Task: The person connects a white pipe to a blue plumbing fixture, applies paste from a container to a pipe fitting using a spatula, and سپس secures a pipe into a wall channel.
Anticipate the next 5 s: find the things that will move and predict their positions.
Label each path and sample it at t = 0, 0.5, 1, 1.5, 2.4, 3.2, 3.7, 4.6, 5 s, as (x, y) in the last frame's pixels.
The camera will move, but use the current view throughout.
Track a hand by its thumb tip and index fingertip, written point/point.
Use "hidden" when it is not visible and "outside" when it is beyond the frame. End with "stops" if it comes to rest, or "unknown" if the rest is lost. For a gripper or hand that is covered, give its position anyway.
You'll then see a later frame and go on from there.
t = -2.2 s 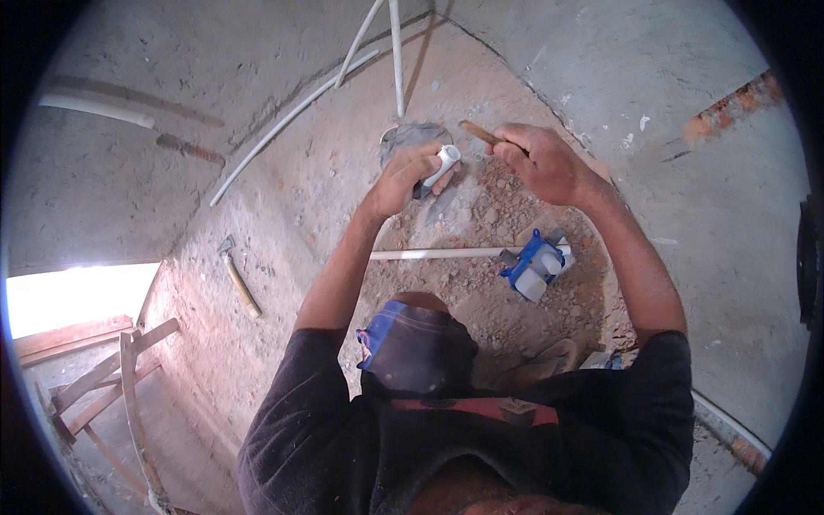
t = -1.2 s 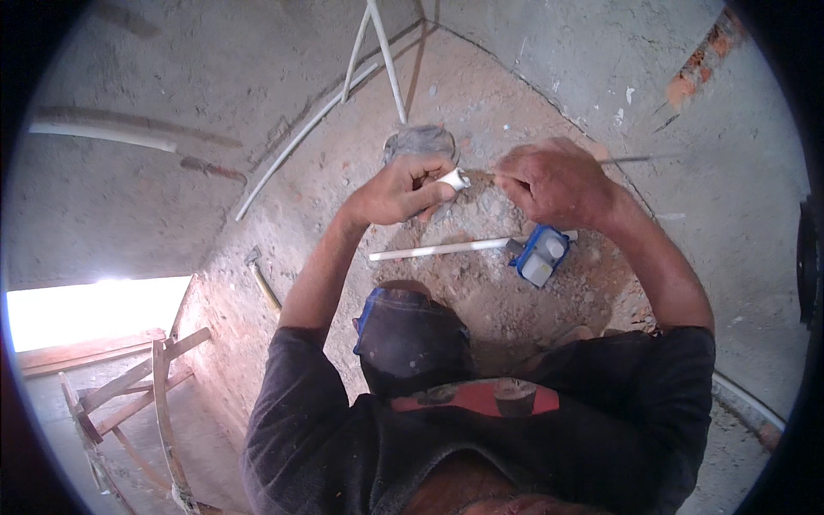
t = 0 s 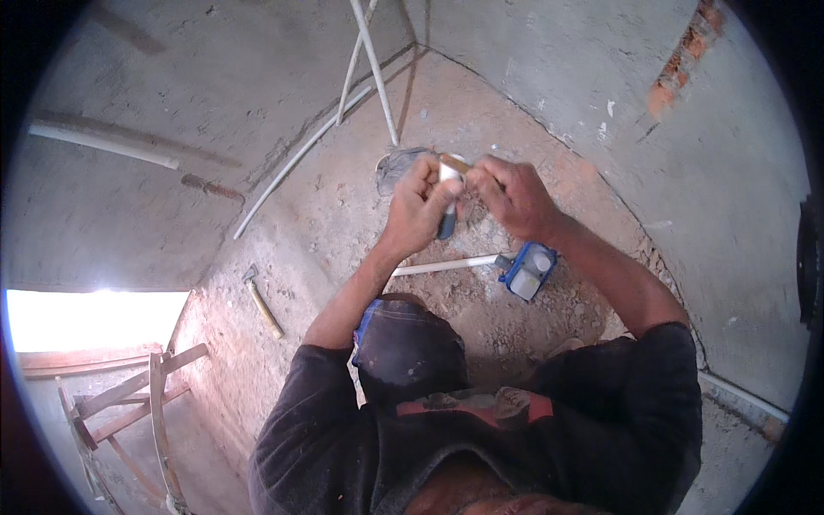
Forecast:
short white pipe with grey elbow: (449, 198) (450, 195) (447, 199) (447, 203) (447, 227) (456, 231) (454, 212) (451, 202) (449, 203)
wooden-handled blade tool: (460, 166) (458, 161) (452, 167) (448, 170) (470, 191) (528, 136) (480, 175) (473, 182) (490, 165)
left hand: (457, 179)/(453, 176) (454, 180)/(459, 179) (436, 167)/(459, 180) (435, 170)/(462, 190) (447, 195)/(467, 225) (479, 238)/(476, 226) (476, 219)/(468, 208) (478, 210)/(469, 192) (471, 207)/(460, 188)
right hand: (483, 170)/(486, 181) (481, 165)/(483, 175) (478, 163)/(477, 170) (474, 170)/(474, 169) (491, 196)/(498, 197) (538, 152)/(543, 159) (498, 183)/(511, 187) (493, 189)/(503, 198) (500, 180)/(512, 186)

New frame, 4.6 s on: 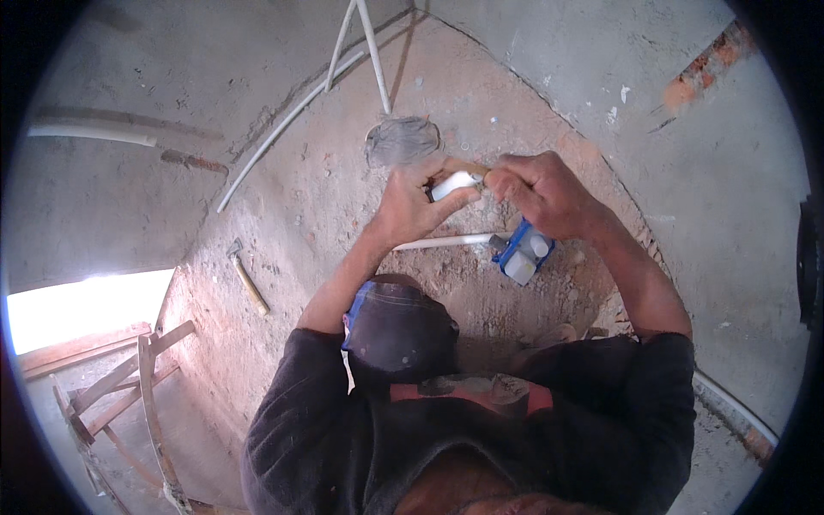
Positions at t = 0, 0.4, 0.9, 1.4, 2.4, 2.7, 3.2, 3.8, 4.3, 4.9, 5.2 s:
short white pipe with grey elbow: (447, 188) (445, 189) (442, 189) (440, 184) (448, 172) (444, 169) (433, 172) (445, 176) (429, 196) (425, 225) (429, 243)
wooden-handled blade tool: (472, 167) (492, 150) (492, 148) (475, 158) (481, 179) (481, 173) (461, 166) (456, 166) (540, 182) (553, 214) (553, 214)
left hand: (476, 199)/(466, 178) (468, 194)/(457, 173) (465, 198)/(448, 176) (465, 189)/(445, 168) (453, 179)/(452, 158) (458, 177)/(451, 153) (453, 175)/(442, 155) (461, 176)/(454, 166) (436, 164)/(434, 147) (432, 200)/(426, 194) (431, 217)/(438, 222)
right hand: (495, 178)/(505, 187) (502, 168)/(515, 173) (502, 166)/(506, 173) (497, 174)/(505, 179) (504, 190)/(505, 201) (506, 185)/(506, 208) (486, 169)/(489, 174) (474, 178)/(485, 186) (547, 189)/(548, 187) (553, 254)/(556, 239) (541, 286)/(537, 265)

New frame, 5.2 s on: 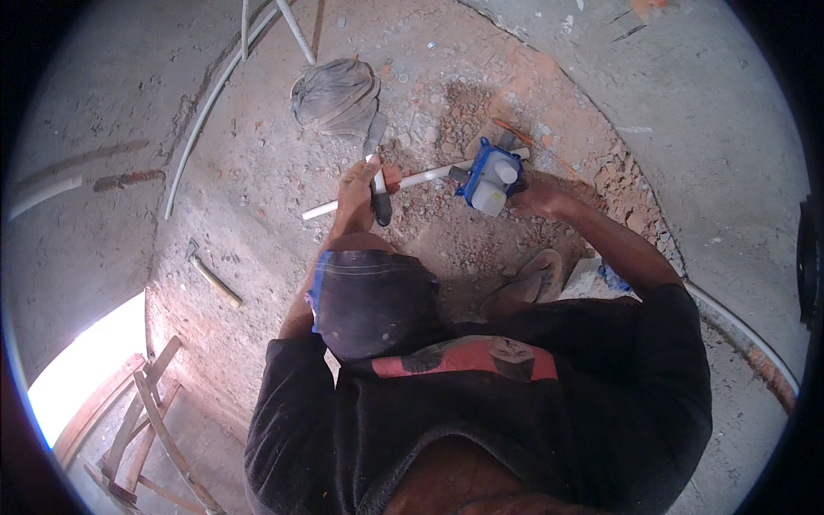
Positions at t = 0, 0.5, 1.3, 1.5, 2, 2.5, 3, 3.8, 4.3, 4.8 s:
short white pipe with grey elbow: (379, 188) (409, 189) (425, 160) (428, 165) (426, 160) (419, 151) (411, 146) (345, 131) (336, 157) (326, 158)
blue mixer valve with white caps: (493, 179) (488, 176) (485, 137) (471, 143) (473, 147) (482, 158) (486, 172) (556, 150) (720, 349) (749, 327)
left hand: (374, 160)/(383, 163) (415, 173)/(422, 173) (426, 175)/(430, 147) (423, 177)/(428, 155) (423, 174)/(422, 148) (416, 169)/(414, 138) (414, 166)/(409, 134) (305, 73)/(310, 82) (284, 86)/(283, 114) (248, 100)/(259, 125)
right hand: (512, 208)/(503, 186) (494, 179)/(492, 177) (516, 116)/(502, 110) (512, 118)/(494, 108) (526, 115)/(497, 108) (529, 110)/(496, 103) (527, 105)/(494, 97) (579, 86)/(529, 63) (571, 135)/(542, 85) (571, 141)/(539, 100)

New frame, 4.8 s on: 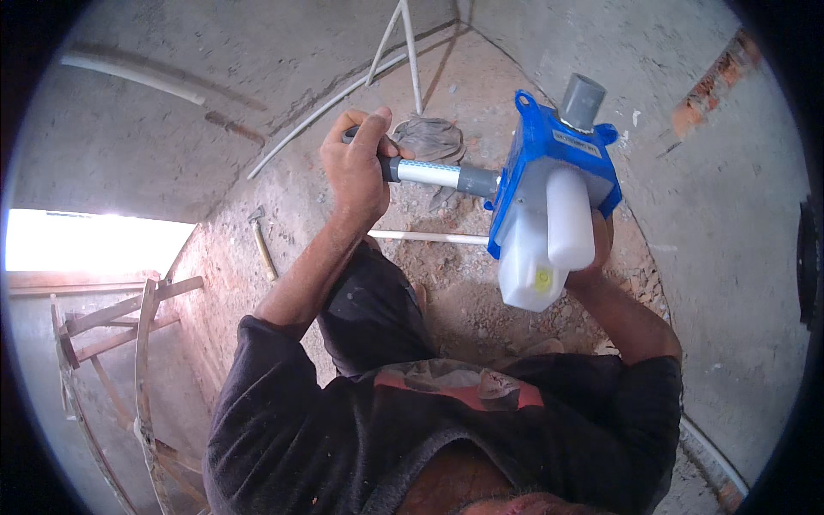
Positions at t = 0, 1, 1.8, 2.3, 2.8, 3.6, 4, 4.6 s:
short white pipe with grey elbow: (411, 170) (741, 246) (753, 291) (750, 295) (754, 290) (756, 288) (789, 255) hidden
blue mixer valve with white caps: (554, 193) (712, 365) (711, 350) (710, 348) (719, 350) (728, 357) (775, 388) hidden
left hand: (382, 113)/(380, 131) (744, 299)/(727, 315) (739, 337)/(731, 338) (725, 336)/(725, 341) (730, 332)/(730, 338) (737, 331)/(736, 339) (790, 323)/(779, 331) unknown
right hand: (571, 212)/(560, 181) (693, 364)/(718, 394) (690, 338)/(718, 386) (693, 335)/(716, 386) (709, 340)/(727, 391) (730, 360)/(739, 401) unknown

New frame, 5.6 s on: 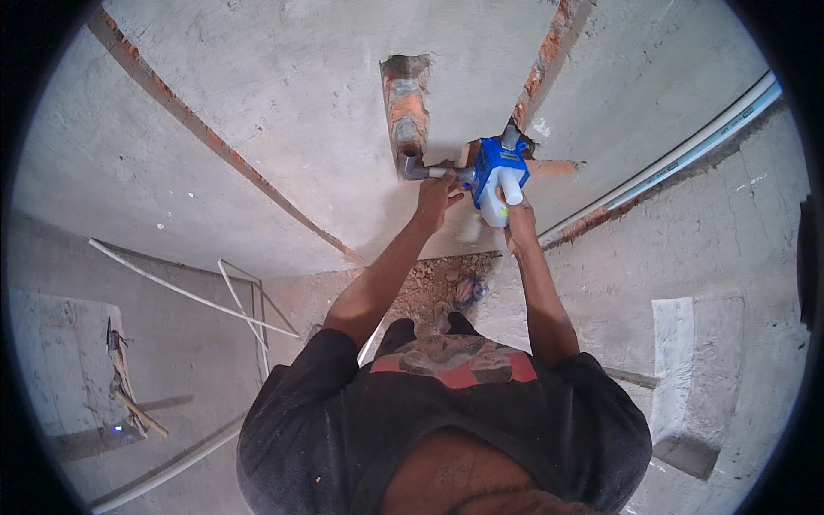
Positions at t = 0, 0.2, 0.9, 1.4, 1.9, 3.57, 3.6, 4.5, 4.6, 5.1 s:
short white pipe with grey elbow: (429, 171) (427, 170) (416, 164) (411, 156) (407, 155) (406, 150) stops
blue mixer valve with white caps: (500, 176) (497, 174) (493, 164) (496, 163) (496, 163) (493, 159) (491, 160) stops
left hand: (453, 172)/(456, 172) (451, 168)/(457, 172) (447, 161)/(455, 169) (425, 166)/(407, 152) (421, 168)/(403, 150) (414, 162)/(404, 149) stops
right hand: (500, 187)/(501, 181) (499, 186)/(502, 176) (498, 174)/(503, 158) (499, 177)/(502, 158) (501, 172)/(503, 155) (496, 173)/(505, 152) (496, 172)/(505, 152) (485, 170)/(498, 154) stops

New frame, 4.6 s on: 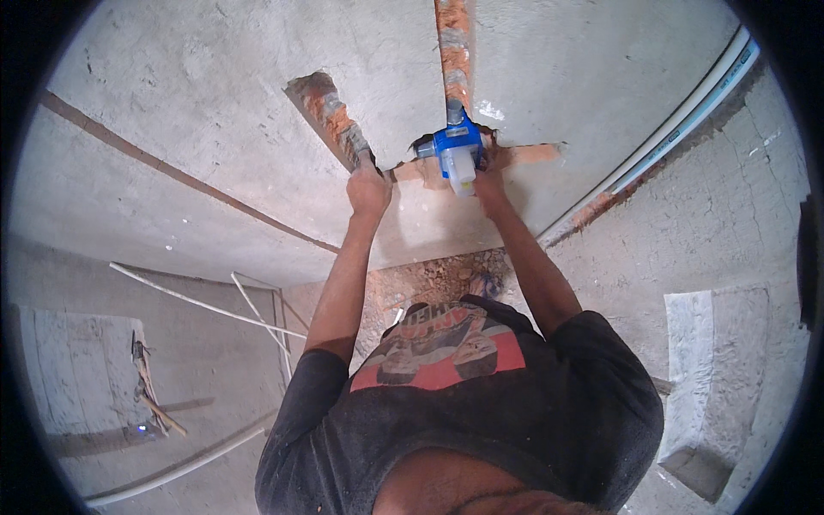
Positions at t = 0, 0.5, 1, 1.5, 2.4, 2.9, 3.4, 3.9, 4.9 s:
left hand: (383, 169)/(365, 154) (384, 168)/(366, 156) (385, 167)/(367, 155) (384, 166)/(364, 154) (382, 168)/(367, 155) (382, 168)/(366, 156) (382, 168)/(367, 159) (383, 169)/(368, 158) (382, 231)/(370, 220)
right hand: (461, 165)/(479, 148) (462, 161)/(471, 148) (463, 158)/(473, 145) (467, 155)/(470, 148) (471, 155)/(469, 150) (474, 157)/(470, 152) (474, 156)/(468, 153) (477, 159)/(474, 153) (480, 154)/(472, 148)

